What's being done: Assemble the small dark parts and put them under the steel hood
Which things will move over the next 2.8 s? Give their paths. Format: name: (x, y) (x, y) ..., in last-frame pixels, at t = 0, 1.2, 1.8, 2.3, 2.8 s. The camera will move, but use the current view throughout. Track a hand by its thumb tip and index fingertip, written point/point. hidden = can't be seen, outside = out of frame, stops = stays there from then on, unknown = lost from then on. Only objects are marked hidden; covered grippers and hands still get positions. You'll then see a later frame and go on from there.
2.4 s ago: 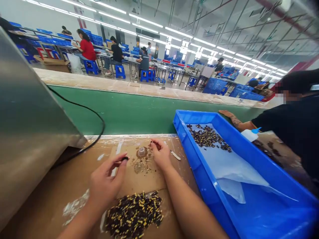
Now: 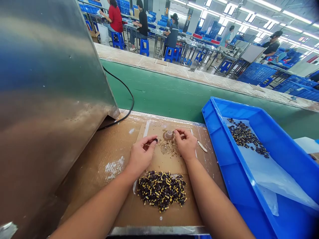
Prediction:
small dark oval shell piece: (156, 140) (160, 142) (162, 142) stops
small black and yellow part: (173, 133) (170, 146) (167, 147) stops
left hand: (157, 142)/(157, 137) (161, 144)/(160, 142) (164, 145)/(161, 142) stops
right hand: (176, 132)/(176, 130) (174, 146)/(172, 148) (169, 151)/(169, 146) stops

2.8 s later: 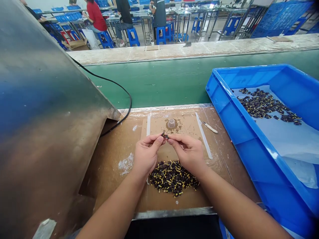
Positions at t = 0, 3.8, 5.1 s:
right hand: (171, 142)/(167, 137) (285, 219)/(288, 221) unknown

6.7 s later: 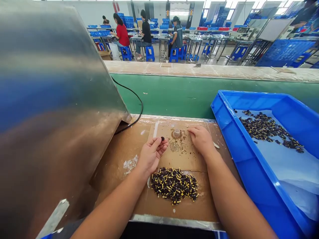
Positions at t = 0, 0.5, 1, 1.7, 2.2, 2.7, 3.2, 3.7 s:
small black and yellow part: (182, 127) (178, 127) (177, 128) (177, 128) (188, 122) (176, 141) (171, 146) (169, 146)
left hand: (163, 138)/(162, 139) (162, 139)/(162, 141) (162, 139)/(162, 141) (162, 139)/(162, 141) (161, 139)/(161, 141) (161, 140)/(162, 140) (164, 144)/(164, 142) (166, 145)/(165, 145)
right hand: (190, 131)/(186, 131) (182, 127)/(179, 124) (180, 129)/(176, 128) (181, 128)/(178, 127) (187, 127)/(184, 124) (179, 140)/(178, 136) (173, 153)/(172, 146) (173, 152)/(170, 147)

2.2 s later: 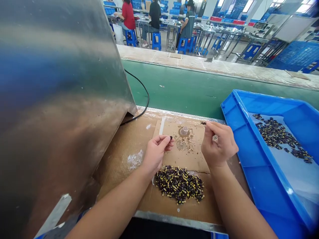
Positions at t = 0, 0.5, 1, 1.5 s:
small dark oval shell piece: (171, 137) (171, 138) (176, 141) (178, 143)
small black and yellow part: (203, 123) (189, 141) (183, 146) (181, 147)
left hand: (172, 137)/(170, 139) (172, 139)/(172, 139) (177, 143)/(175, 142) (178, 145)/(177, 144)
right hand: (201, 128)/(198, 124) (192, 141)/(190, 136) (184, 154)/(185, 147) (184, 153)/(183, 148)

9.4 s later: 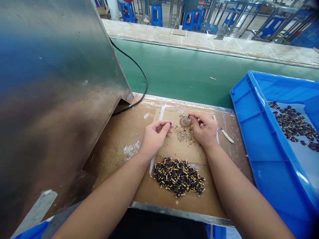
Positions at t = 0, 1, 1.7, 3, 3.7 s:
small dark oval shell piece: (171, 123) (171, 125) (170, 124) (178, 132) (181, 133)
small black and yellow part: (189, 117) (192, 116) (193, 117) (183, 137) (184, 137)
left hand: (171, 124)/(171, 124) (171, 125)/(172, 124) (171, 124)/(170, 124) (179, 133)/(177, 132) (183, 137)/(180, 134)
right hand: (192, 117)/(188, 115) (196, 116)/(194, 113) (198, 116)/(196, 114) (186, 143)/(185, 137) (188, 143)/(185, 137)

